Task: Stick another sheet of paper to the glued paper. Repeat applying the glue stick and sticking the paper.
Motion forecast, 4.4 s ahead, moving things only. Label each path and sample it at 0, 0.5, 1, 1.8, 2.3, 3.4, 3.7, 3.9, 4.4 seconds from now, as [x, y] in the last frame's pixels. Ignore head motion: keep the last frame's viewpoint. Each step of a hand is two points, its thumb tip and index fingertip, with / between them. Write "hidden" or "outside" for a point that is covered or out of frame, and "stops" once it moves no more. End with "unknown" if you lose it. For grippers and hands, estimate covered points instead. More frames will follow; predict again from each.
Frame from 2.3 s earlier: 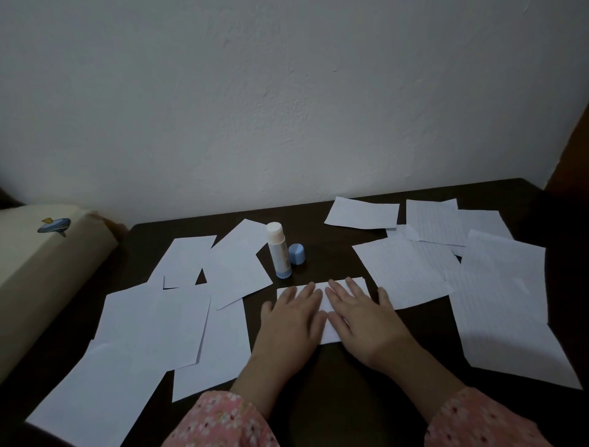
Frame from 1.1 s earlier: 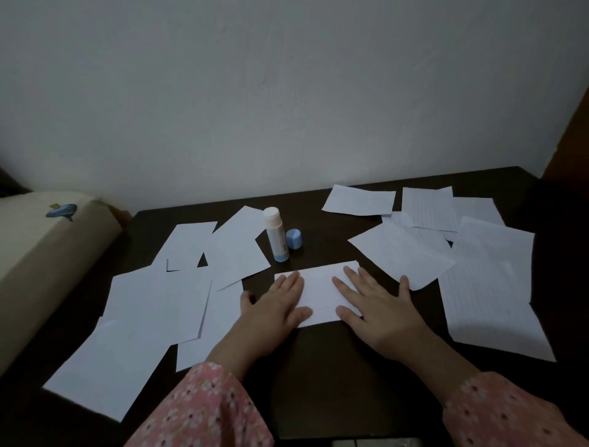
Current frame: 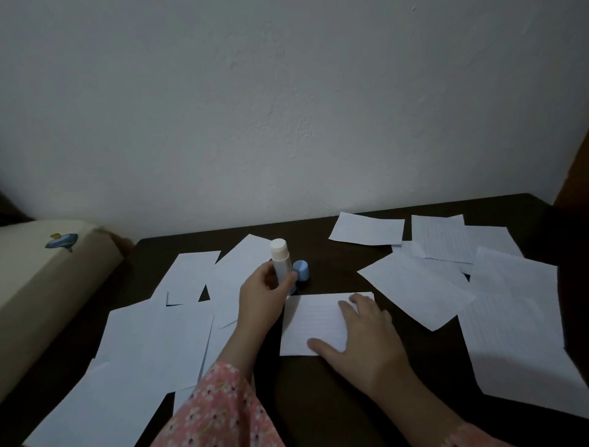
white glue stick with blue base: [283, 265] [234, 286] [223, 294] [200, 315] [203, 298] [288, 280] [281, 271] [282, 288] [271, 276]
plain white paper sheet: [235, 288] [235, 288] [235, 288] [232, 296] [278, 291] [356, 350] [342, 353] stops
left hand: [294, 271]/[281, 260] [259, 303]/[231, 299] [252, 312]/[225, 290] [234, 348]/[197, 318] [229, 309]/[205, 298] [297, 294]/[280, 282] [298, 290]/[287, 274] [286, 301]/[276, 288] [288, 284]/[270, 280]
right hand: [308, 331]/[338, 290] [303, 324]/[340, 283] [310, 316]/[320, 279] [253, 306]/[269, 289] [311, 297]/[310, 265] [368, 355]/[362, 318] [355, 356]/[345, 322] [354, 351]/[347, 318] [368, 332]/[358, 303]

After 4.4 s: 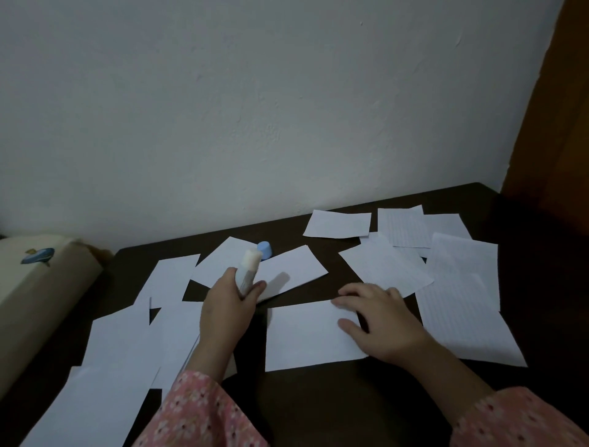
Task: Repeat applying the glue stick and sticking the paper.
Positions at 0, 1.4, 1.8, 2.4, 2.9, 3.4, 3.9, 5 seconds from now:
white glue stick with blue base: [247, 273] [337, 315] [303, 316] [262, 321] [220, 300] [318, 270] [333, 273] [265, 280]
left hand: [263, 279]/[247, 277] [356, 316]/[352, 306] [321, 316]/[314, 304] [278, 317]/[274, 311] [219, 285]/[219, 285] [333, 276]/[318, 257] [344, 279]/[333, 259] [279, 286]/[264, 259]
right hand: [335, 315]/[327, 290] [349, 344]/[336, 299] [348, 344]/[336, 296] [348, 343]/[338, 294] [346, 344]/[337, 295] [340, 332]/[336, 300] stops

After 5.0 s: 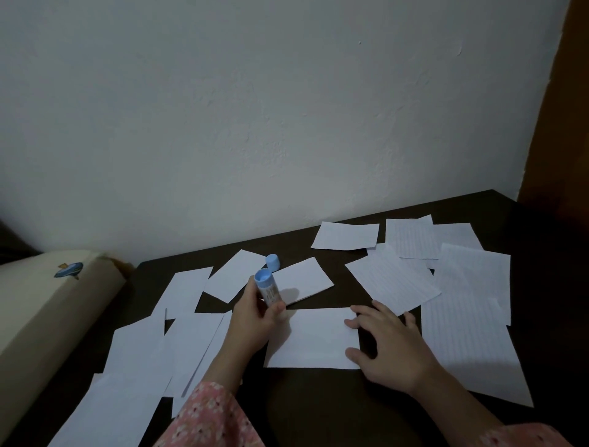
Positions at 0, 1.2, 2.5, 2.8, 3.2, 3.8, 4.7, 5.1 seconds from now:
white glue stick with blue base: [271, 292] [275, 306] [278, 336] [248, 297] [327, 278] [320, 291] [248, 290] [225, 292]
plain white paper sheet: [314, 338] [311, 350] [324, 353] [324, 353] [324, 353] [324, 353] [326, 360] [306, 355]
left hand: [284, 298]/[269, 272] [287, 308]/[270, 287] [296, 349]/[284, 313] [261, 295]/[247, 281] [341, 282]/[329, 263] [333, 299]/[324, 272] [250, 300]/[244, 291] [240, 299]/[228, 282]
right hand: [344, 343]/[342, 313] [341, 344]/[332, 320] [339, 367]/[338, 317] [337, 368]/[337, 318] [338, 341]/[341, 318] [339, 340]/[343, 316] [339, 333]/[330, 314] [301, 352]/[306, 314]

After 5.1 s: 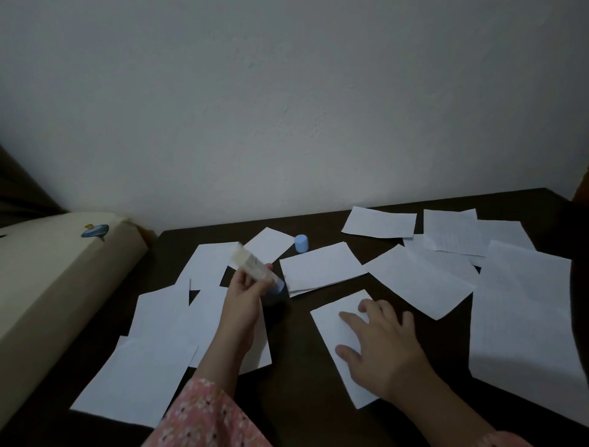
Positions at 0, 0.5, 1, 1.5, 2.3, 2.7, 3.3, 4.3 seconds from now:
white glue stick with blue base: [257, 268] [268, 273] stops
plain white paper sheet: [359, 345] [353, 335] [358, 336] [366, 334] [362, 327] [364, 348] [364, 348] hidden
lined white paper sheet: [420, 280] [420, 280] [418, 276] [415, 276] [408, 279] [362, 300] [356, 311] [355, 324]
left hand: [271, 278]/[258, 259] [282, 282]/[259, 263] [332, 312]/[336, 283] [341, 325]/[337, 299] [343, 328]/[329, 304] [299, 266]/[317, 280] [317, 302]/[304, 283] [322, 318]/[320, 312]
right hand: [335, 338]/[339, 299] [337, 339]/[318, 313] [413, 294]/[417, 269] [426, 294]/[432, 266] [417, 284]/[420, 277] [384, 303]/[374, 286] [390, 296]/[396, 271] [388, 299]/[387, 286]

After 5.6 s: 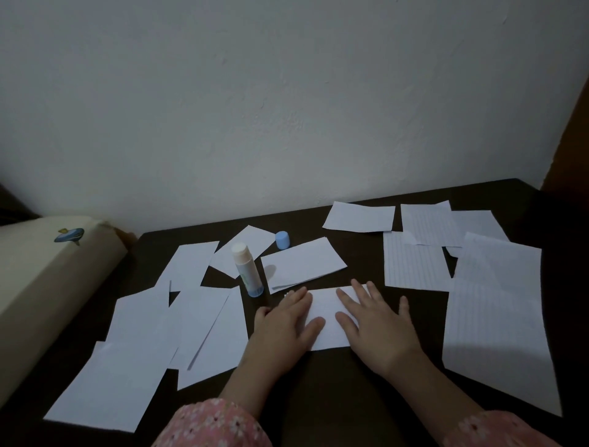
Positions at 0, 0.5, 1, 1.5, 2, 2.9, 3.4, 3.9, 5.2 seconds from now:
white glue stick with blue base: [248, 270] [248, 270] [248, 270] [248, 270] [248, 270] [242, 266] [268, 262] [257, 272] [263, 289]
lined white paper sheet: [329, 319] [329, 319] [329, 319] [329, 319] [329, 319] [329, 319] [328, 316] [332, 320] [323, 304]
left hand: [323, 314]/[313, 284] [321, 311]/[305, 281] [333, 325]/[323, 290] [307, 317]/[307, 294] [298, 332]/[303, 296] [257, 269]/[249, 269] [274, 275]/[259, 266] [271, 288]/[252, 275] [287, 314]/[271, 292]
right hand: [336, 308]/[335, 281] [338, 306]/[351, 276] [337, 322]/[342, 286] [360, 303]/[353, 286] [364, 324]/[352, 284] [349, 302]/[359, 268] [349, 303]/[364, 269] [351, 305]/[355, 279] [304, 307]/[313, 279]

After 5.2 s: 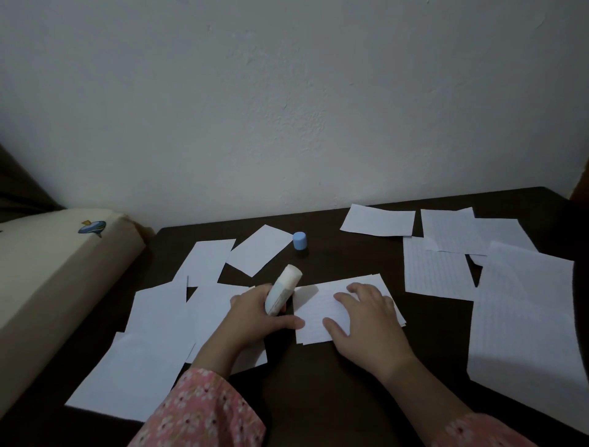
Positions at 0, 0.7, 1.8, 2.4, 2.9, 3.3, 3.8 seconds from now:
white glue stick with blue base: [282, 290] [254, 300] [220, 287] [220, 286] [219, 283] [295, 281] [305, 293]
lined white paper sheet: [343, 309] [350, 324] [356, 331] stops
plain white paper sheet: [237, 336] [237, 336] [237, 336] [241, 323] [275, 247] [336, 256] [336, 265]
left hand: [305, 317]/[288, 294] [270, 328]/[258, 308] [239, 305]/[225, 294] [235, 307]/[218, 293] [236, 300]/[219, 288] [320, 310]/[303, 287] [317, 320]/[305, 290]
right hand: [323, 311]/[332, 282] [317, 336]/[332, 297] [266, 318]/[271, 278] [268, 318]/[274, 292] [306, 257]/[309, 256] [363, 251]/[367, 238] [350, 278]/[356, 264]

